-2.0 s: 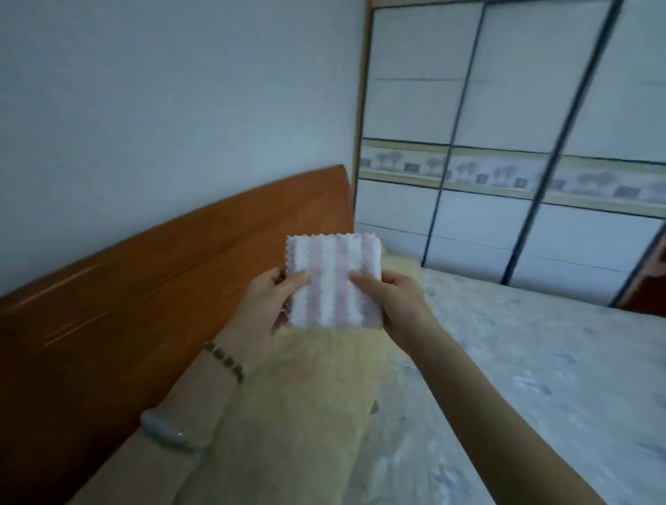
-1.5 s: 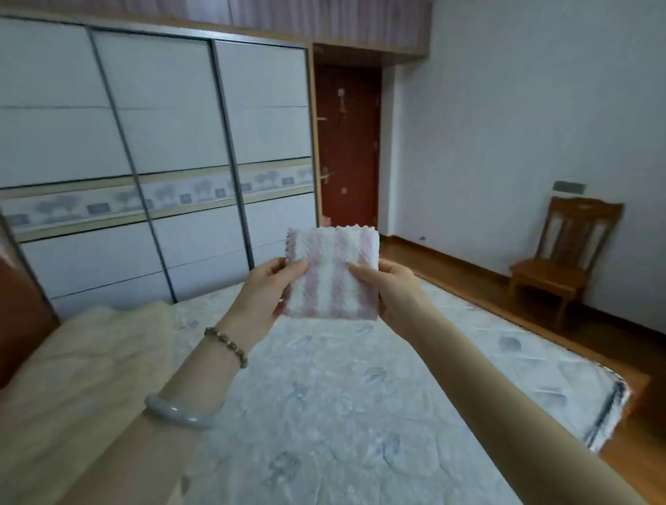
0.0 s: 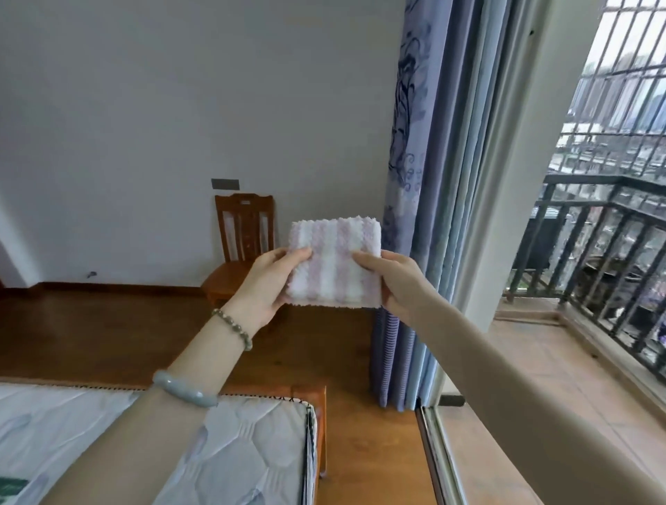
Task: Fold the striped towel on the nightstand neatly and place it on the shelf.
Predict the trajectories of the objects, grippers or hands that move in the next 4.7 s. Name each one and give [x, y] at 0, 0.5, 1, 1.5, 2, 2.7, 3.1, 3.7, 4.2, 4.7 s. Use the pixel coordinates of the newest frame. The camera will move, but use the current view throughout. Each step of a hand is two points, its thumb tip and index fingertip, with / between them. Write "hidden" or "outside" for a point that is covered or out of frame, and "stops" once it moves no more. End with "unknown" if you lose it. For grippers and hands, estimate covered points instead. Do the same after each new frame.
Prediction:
pink and white striped towel: [334, 262] [335, 216] [314, 190] [253, 176] [182, 177] [62, 176] outside outside outside outside
left hand: [312, 248]/[314, 250] [329, 200]/[329, 206] [309, 180]/[308, 182] [248, 169]/[248, 172] [171, 178]/[173, 183] [46, 183]/[45, 187] outside outside outside outside
right hand: [352, 256]/[350, 259] [348, 203]/[347, 208] [324, 178]/[323, 184] [260, 167]/[258, 171] [183, 177]/[180, 180] [61, 180]/[58, 184] outside outside outside outside

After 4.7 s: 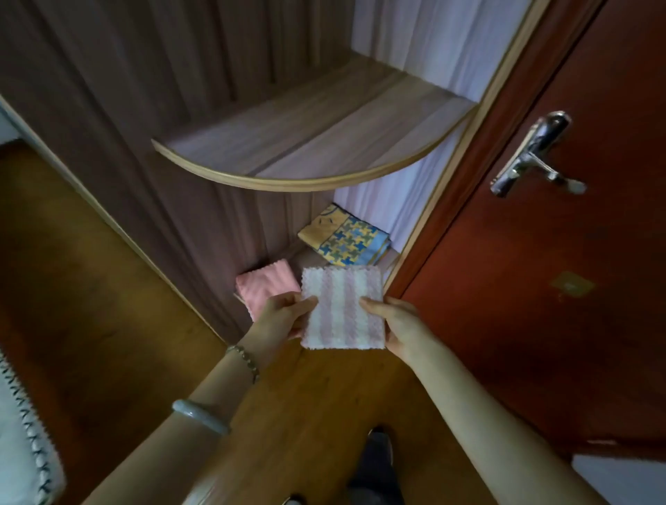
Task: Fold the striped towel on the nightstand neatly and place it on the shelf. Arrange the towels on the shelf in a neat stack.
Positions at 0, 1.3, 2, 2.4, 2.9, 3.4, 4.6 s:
pink and white striped towel: [343, 307] [328, 281] [324, 287] [329, 285] stops
light pink towel: [266, 285] [266, 285] [266, 285] [266, 285] [270, 289] [266, 286] [274, 264]
left hand: [319, 300]/[308, 308] [316, 286]/[302, 275] [327, 290]/[312, 288] [310, 290]/[291, 269] [292, 292]/[280, 287] [252, 291]/[245, 298] [262, 281]/[269, 282]
right hand: [358, 304]/[356, 298] [332, 272]/[337, 271] [325, 281]/[320, 265] [337, 262]/[331, 257] [317, 260]/[312, 262] [290, 282]/[292, 282] [291, 256]/[286, 259]

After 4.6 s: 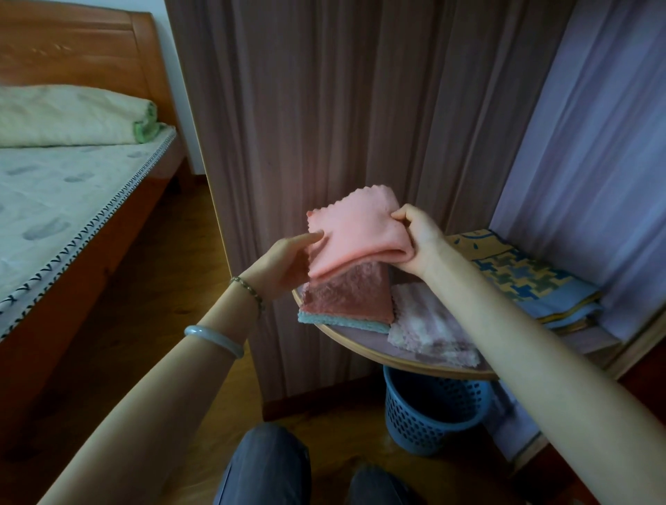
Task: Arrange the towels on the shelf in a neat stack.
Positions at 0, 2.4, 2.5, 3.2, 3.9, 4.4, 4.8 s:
light pink towel: [356, 231] [371, 224] [395, 223] [500, 220] [493, 225] [482, 233] [482, 229]
dusty rose towel: [349, 294] [380, 251] [411, 251] [519, 242] hidden hidden hidden
teal towel: [343, 321] [372, 266] [401, 265] [515, 258] [489, 267] stops
left hand: [325, 238]/[335, 248] [345, 212]/[343, 230] [376, 220]/[379, 234] [482, 223]/[465, 234] [461, 225]/[433, 212] [494, 254]/[460, 222] [465, 260]/[450, 251]
right hand: [387, 220]/[377, 220] [400, 223]/[396, 237] [428, 227]/[424, 237] [527, 227]/[528, 232] [521, 218]/[520, 205] [489, 233]/[486, 217] [496, 229]/[494, 224]

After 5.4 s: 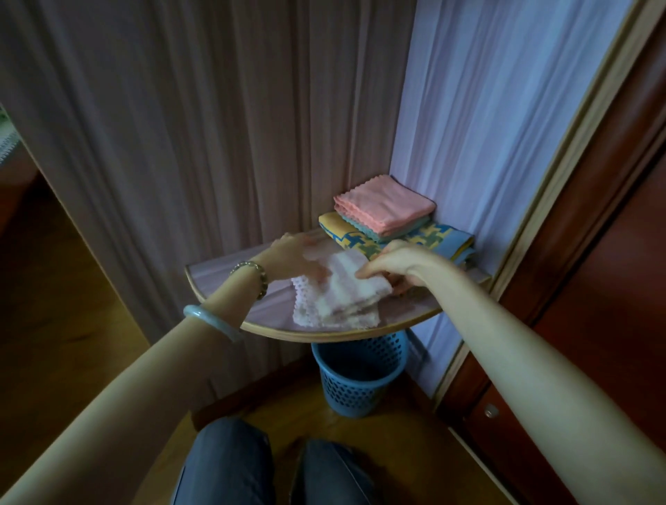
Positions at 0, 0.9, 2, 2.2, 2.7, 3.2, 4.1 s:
pink and white striped towel: [344, 281] [336, 268] [338, 288] [337, 288] [347, 209] [390, 177] [386, 179]
pink and white striped towel: [333, 314] [333, 314] [333, 314] [336, 317] [353, 239] [391, 197] hidden
left hand: [332, 272]/[325, 238] [319, 267]/[313, 267] [316, 259]/[301, 264] [318, 271]/[297, 284] [334, 213]/[332, 218] [383, 185]/[376, 193] [390, 189]/[373, 174]
right hand: [356, 278]/[367, 273] [350, 277]/[362, 267] [369, 258]/[371, 266] [355, 280]/[369, 285] [374, 209]/[368, 207] [413, 183]/[416, 183] [392, 187]/[396, 171]

